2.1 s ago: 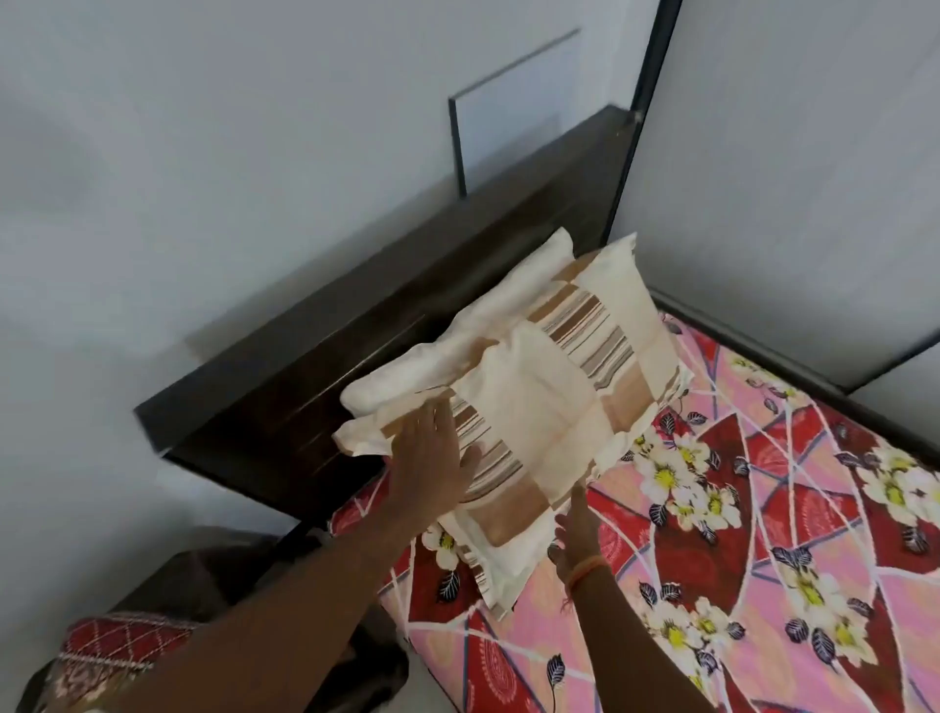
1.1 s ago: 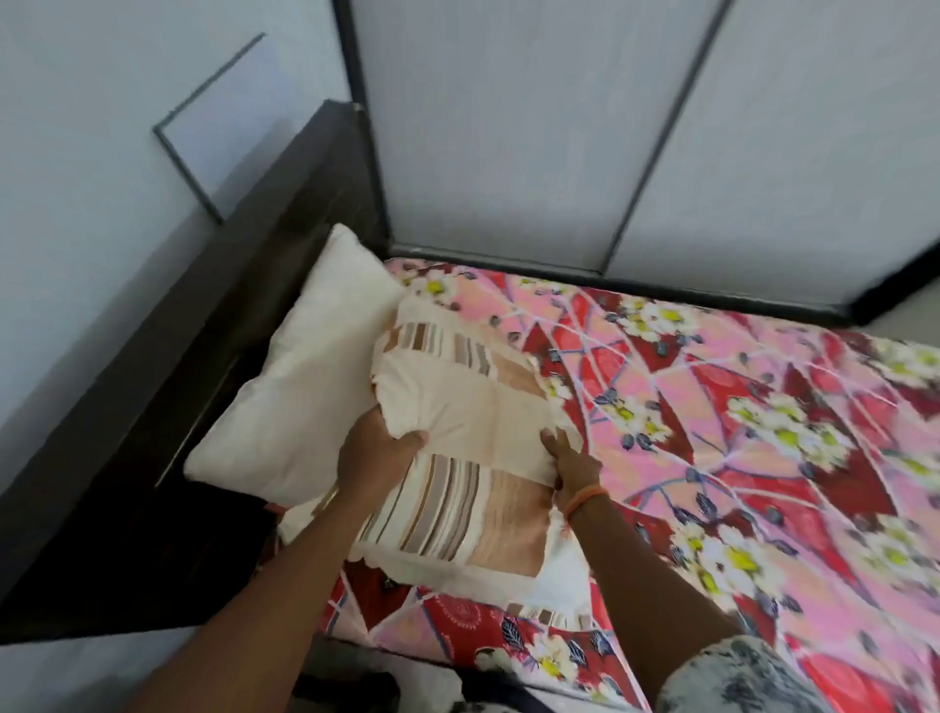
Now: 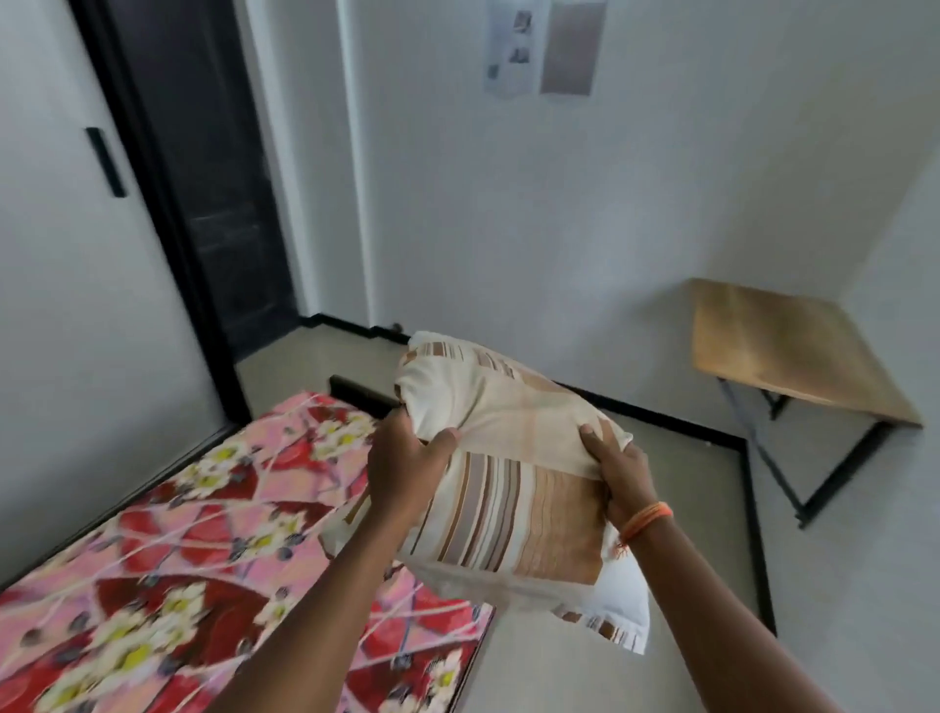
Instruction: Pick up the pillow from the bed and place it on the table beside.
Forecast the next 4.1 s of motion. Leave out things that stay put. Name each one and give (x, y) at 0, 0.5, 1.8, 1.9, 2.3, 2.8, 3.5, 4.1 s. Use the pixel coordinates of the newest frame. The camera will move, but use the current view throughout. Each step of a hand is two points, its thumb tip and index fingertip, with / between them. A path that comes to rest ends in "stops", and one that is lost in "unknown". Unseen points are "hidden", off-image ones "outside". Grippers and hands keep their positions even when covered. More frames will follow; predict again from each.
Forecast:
cream pillow with brown stripes: (499, 463) (677, 312) (839, 318) (839, 318) (847, 313) (823, 331) stops
left hand: (476, 408)/(450, 404) (645, 285)/(627, 285) (825, 329)/(785, 318) (823, 329)/(784, 318) (812, 333)/(788, 335) (668, 378)/(640, 375) outside unknown
right hand: (597, 414)/(597, 419) (749, 305)/(752, 314) (847, 325)/(876, 330) (847, 325)/(875, 331) (834, 321)/(855, 327) (686, 366)/(682, 352) outside/(333, 659) outside

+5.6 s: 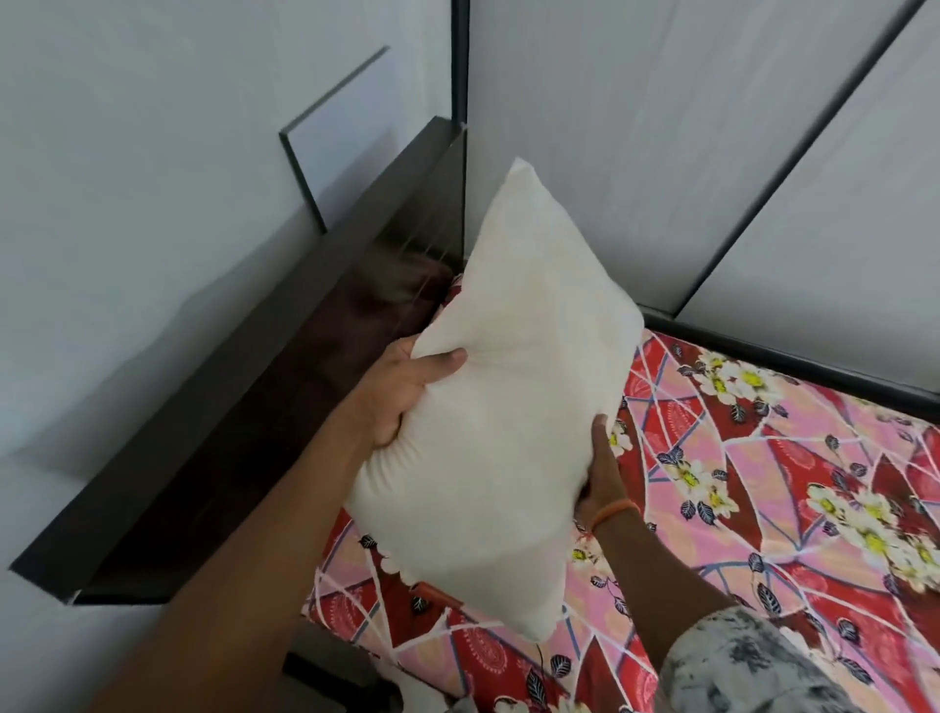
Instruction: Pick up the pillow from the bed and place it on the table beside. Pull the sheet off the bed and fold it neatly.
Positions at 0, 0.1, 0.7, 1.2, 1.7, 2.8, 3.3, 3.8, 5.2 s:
plain white pillow: (499, 404) (549, 422) outside hidden hidden hidden hidden hidden hidden
left hand: (477, 367)/(484, 354) (521, 399)/(520, 371) outside unknown
right hand: (598, 418)/(563, 425) (642, 432)/(607, 431) outside unknown

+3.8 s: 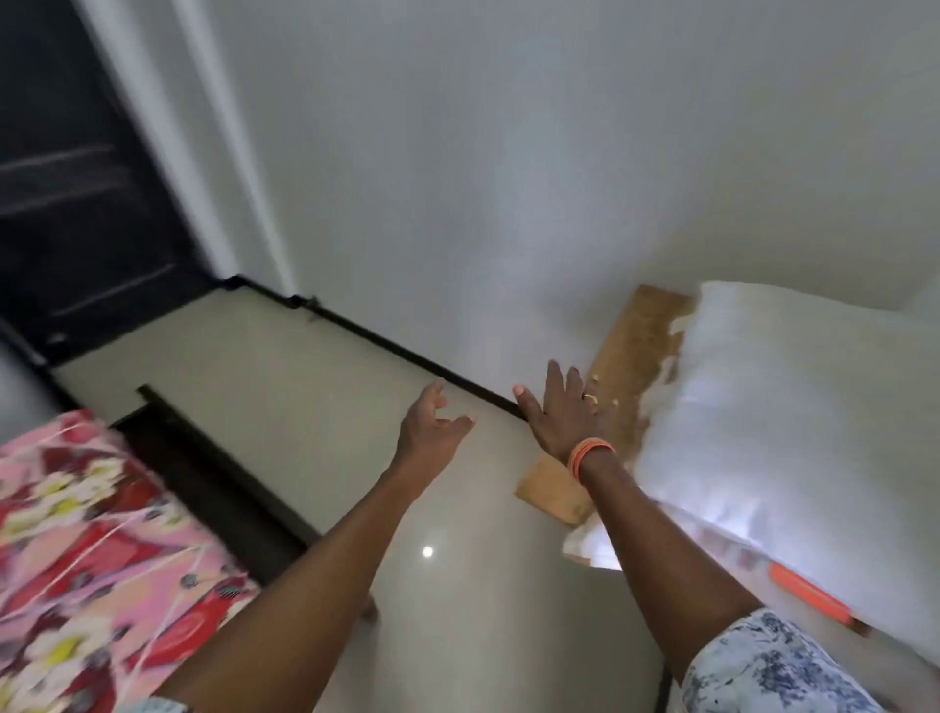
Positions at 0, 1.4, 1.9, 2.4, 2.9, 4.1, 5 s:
pink and red floral bedsheet: (96, 566) (96, 566) (96, 566) (96, 566) hidden hidden outside

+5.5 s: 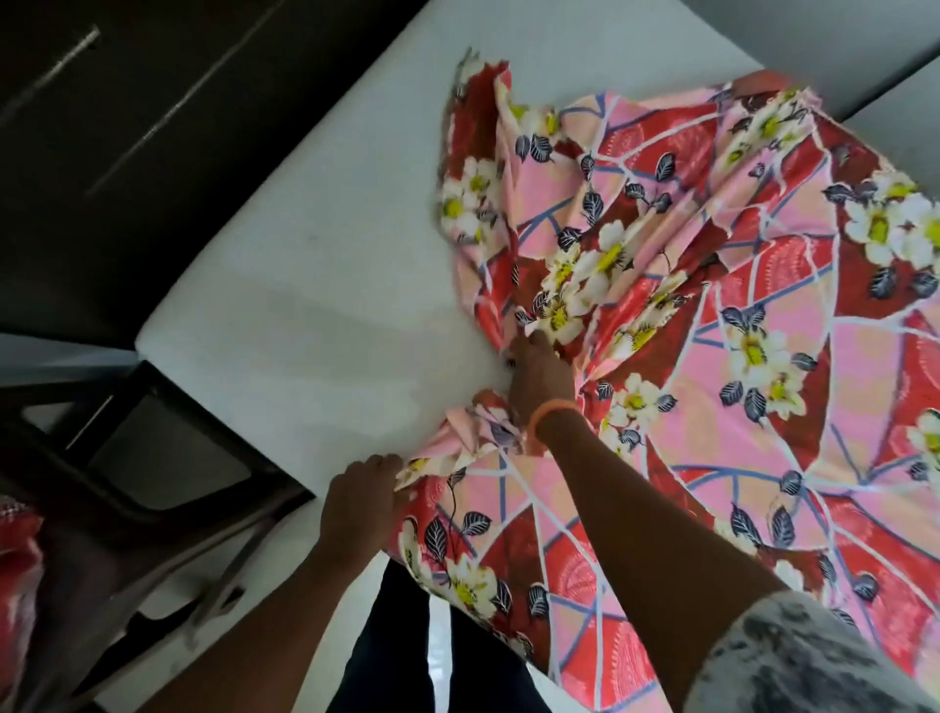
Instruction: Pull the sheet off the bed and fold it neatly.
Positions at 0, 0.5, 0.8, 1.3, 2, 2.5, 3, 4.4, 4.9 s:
pink and red floral bedsheet: (705, 397) outside outside hidden outside outside outside outside outside
left hand: (413, 492)/(393, 477) (667, 585)/(658, 579) outside outside outside outside outside outside outside
right hand: (519, 376)/(511, 350) (711, 556)/(719, 517) outside outside outside outside outside outside outside

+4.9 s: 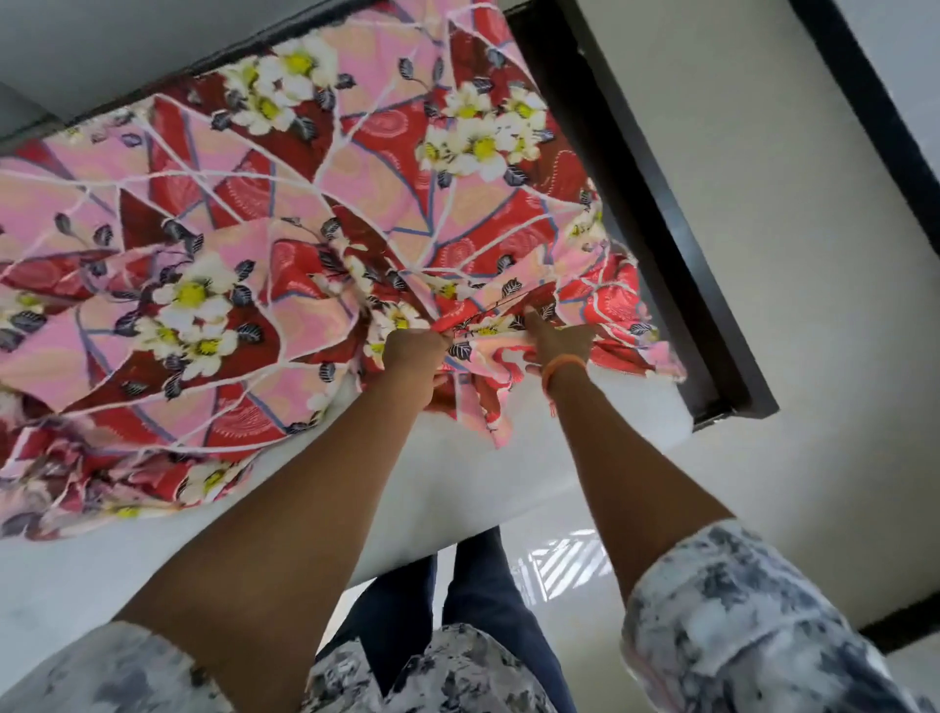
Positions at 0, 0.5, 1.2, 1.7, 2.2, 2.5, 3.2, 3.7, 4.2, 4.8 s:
pink and red floral bedsheet: (294, 265) (123, 269) (266, 226) (275, 220) (280, 216) (238, 237) (103, 341) (3, 374) outside outside
left hand: (447, 331)/(438, 334) (198, 302)/(206, 304) (352, 181)/(366, 223) (357, 181)/(373, 219) (360, 185)/(379, 226) (328, 209)/(352, 218) (237, 429)/(205, 419) (136, 472)/(146, 480) outside outside
right hand: (520, 317)/(547, 328) (247, 358)/(259, 357) (407, 99)/(457, 81) (425, 103)/(463, 97) (394, 158)/(403, 166) (353, 269)/(366, 270) (268, 363)/(277, 353) (215, 385)/(215, 338) outside outside

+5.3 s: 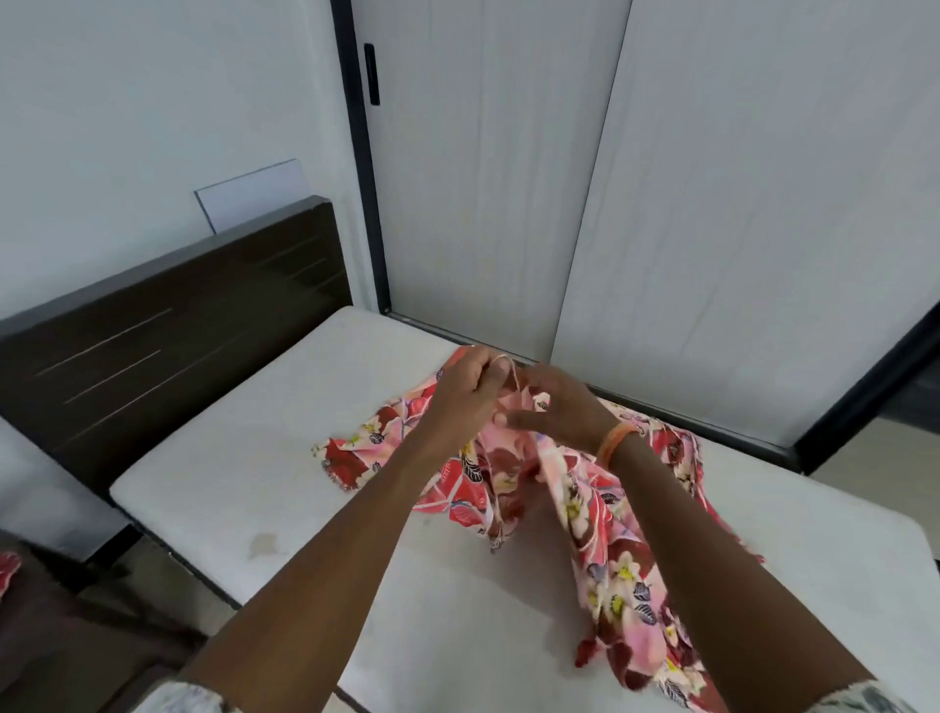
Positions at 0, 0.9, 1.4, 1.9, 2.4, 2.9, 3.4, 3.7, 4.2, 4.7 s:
pink and red floral bedsheet: (543, 478) (513, 440) (535, 440) (530, 442) (535, 440) (557, 431) (574, 440) (576, 445) (584, 454) (591, 454)
left hand: (504, 362)/(509, 380) (426, 345)/(428, 359) (455, 330)/(447, 352) (424, 285)/(429, 313) (574, 376)/(561, 327) (541, 286)/(555, 297) (516, 345)/(499, 305) (595, 392)/(598, 377) (617, 418)/(600, 386) (598, 370)/(603, 363)
right hand: (500, 412)/(506, 395) (569, 332)/(563, 355) (604, 332)/(592, 353) (636, 381)/(631, 387) (560, 334)/(549, 341) (637, 393)/(638, 404) (612, 391)/(599, 397) (604, 369)/(592, 382) (625, 350)/(626, 378) (626, 344)/(622, 374)

